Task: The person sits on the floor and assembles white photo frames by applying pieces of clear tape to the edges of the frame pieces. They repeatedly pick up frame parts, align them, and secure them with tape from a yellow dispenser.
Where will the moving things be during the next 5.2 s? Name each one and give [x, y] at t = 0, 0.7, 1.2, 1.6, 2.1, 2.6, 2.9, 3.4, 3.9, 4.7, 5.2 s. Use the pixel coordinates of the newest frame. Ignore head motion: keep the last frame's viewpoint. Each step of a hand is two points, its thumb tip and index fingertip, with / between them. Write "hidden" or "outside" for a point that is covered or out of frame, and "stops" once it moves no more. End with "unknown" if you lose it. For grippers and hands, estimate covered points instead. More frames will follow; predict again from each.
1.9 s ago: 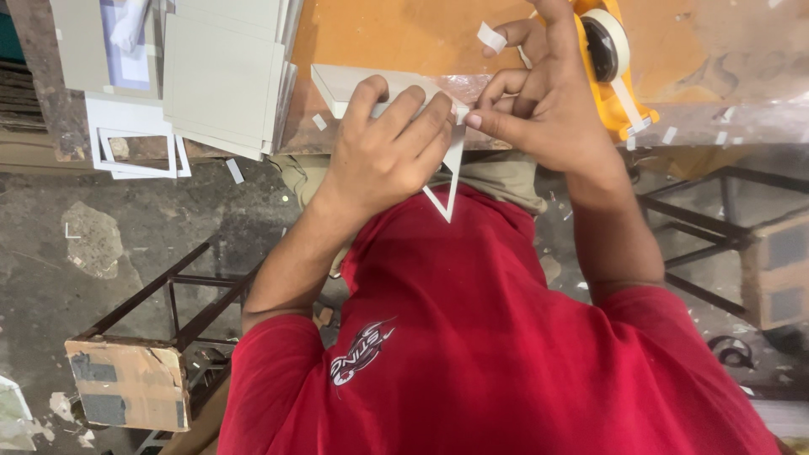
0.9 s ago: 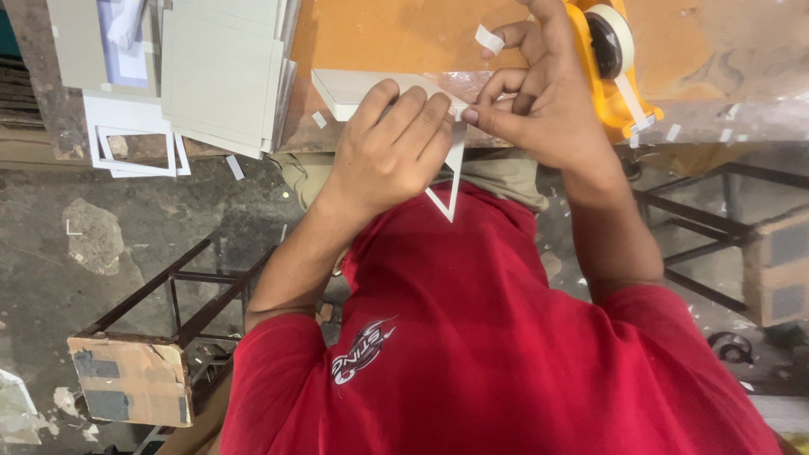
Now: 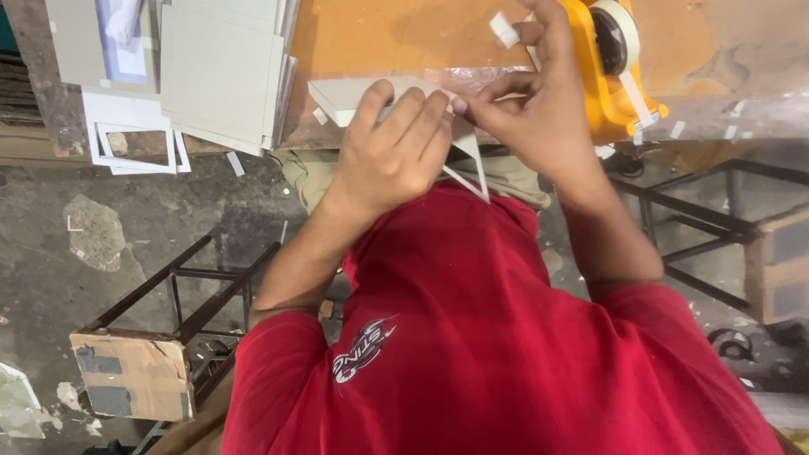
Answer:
white cardboard photo frame with window: [411, 116] [432, 83] [419, 96] [413, 105] [415, 102] [415, 104] [412, 111] [407, 121] [401, 144] [411, 150] [415, 158]
small piece of tape: [503, 30] [483, 51] [446, 53] [436, 60] [438, 62] [437, 65] [437, 65] [454, 55] [480, 102] [471, 122] [469, 125]
left hand: [441, 126]/[438, 116] [384, 68]/[378, 73] [385, 74]/[382, 64] [383, 74]/[381, 60] [386, 78]/[386, 60] [386, 76]/[388, 60] [391, 74]/[391, 56] [386, 84]/[388, 63] [386, 101]/[385, 83] [405, 130]/[398, 101] [399, 132]/[403, 110]
right hand: [458, 101]/[523, 5] [457, 123]/[477, 63] [436, 93]/[434, 78] [430, 94]/[431, 86] [434, 95]/[434, 85] [435, 95]/[433, 87] [435, 96]/[430, 80] [449, 125]/[453, 71] [491, 102]/[497, 61] [479, 125]/[481, 72] [477, 128]/[473, 78]

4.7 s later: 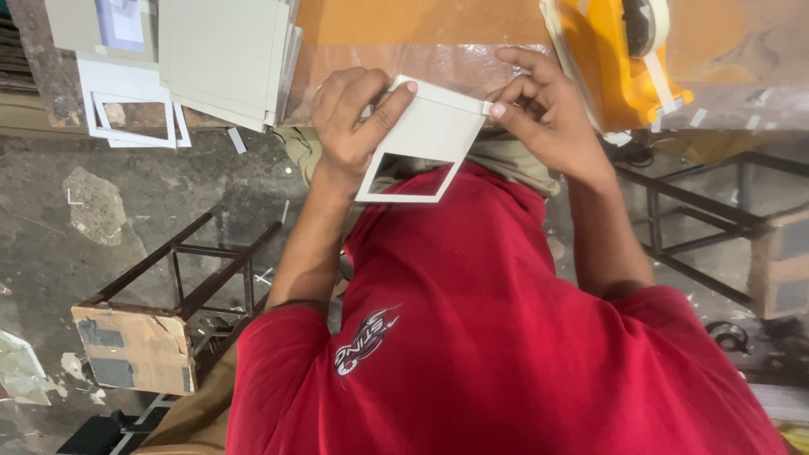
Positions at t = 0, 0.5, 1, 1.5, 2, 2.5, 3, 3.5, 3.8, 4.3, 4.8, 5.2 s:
white cardboard photo frame with window: [423, 136] [427, 144] [416, 128] [402, 138] [443, 116] [442, 93] [441, 96] [447, 100] [450, 101] [454, 101] [455, 106] [450, 114]
left hand: [418, 115]/[414, 83] [413, 117]/[418, 93] [429, 140]/[440, 130] [429, 172]/[452, 164] [378, 87]/[362, 71] [389, 104]/[386, 87] [406, 47]/[414, 36] [435, 47]/[444, 34] [435, 49]/[447, 28] [446, 43]/[455, 26] [448, 48]/[461, 31] [439, 60]/[462, 52]
right hand: [495, 112]/[500, 55] [493, 114]/[492, 61] [492, 119]/[489, 74] [491, 130]/[489, 94] [523, 66]/[522, 48] [473, 62]/[472, 41] [466, 64]/[466, 47] [465, 70]/[464, 60] [468, 70]/[477, 62] [476, 62]/[498, 56] [486, 142]/[500, 79] [489, 131]/[511, 89]

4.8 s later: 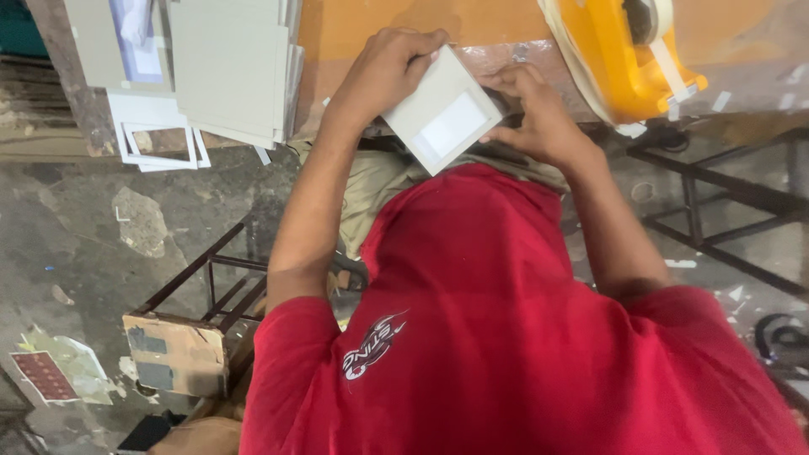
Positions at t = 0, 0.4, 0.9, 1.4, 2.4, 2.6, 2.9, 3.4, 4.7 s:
white cardboard photo frame with window: [442, 110] [440, 119] [421, 95] [427, 60] [413, 32] stops
left hand: [432, 53]/[443, 35] [425, 65]/[448, 55] [437, 96]/[418, 58] [434, 119]/[434, 99] [430, 88]/[424, 69] [430, 88]/[421, 69] [430, 85]/[423, 68] [431, 87]/[424, 68] [434, 90]/[426, 73]
right hand: [481, 143]/[488, 79] [483, 132]/[502, 87] [475, 96]/[478, 82] [679, 86]/[681, 80] [699, 101]/[726, 83] [682, 112]/[713, 102] [673, 118]/[696, 123] [695, 129]/[693, 136] [743, 114]/[754, 103]

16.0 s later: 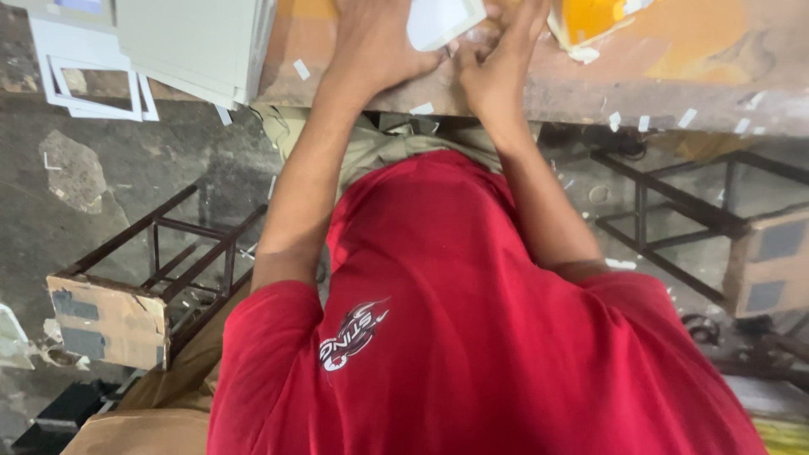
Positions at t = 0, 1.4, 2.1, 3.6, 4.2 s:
white cardboard photo frame with window: [430, 15] [412, 49] [333, 26] outside [346, 2]
small piece of tape: hidden [501, 23] [427, 54] [389, 26] [391, 25]
left hand: [435, 56]/outside [439, 118]/outside [306, 38]/outside [377, 43]/[371, 42] [380, 48]/[378, 37]
right hand: [462, 46]/outside [452, 100]/outside [436, 63]/outside [401, 21]/outside [403, 21]/outside

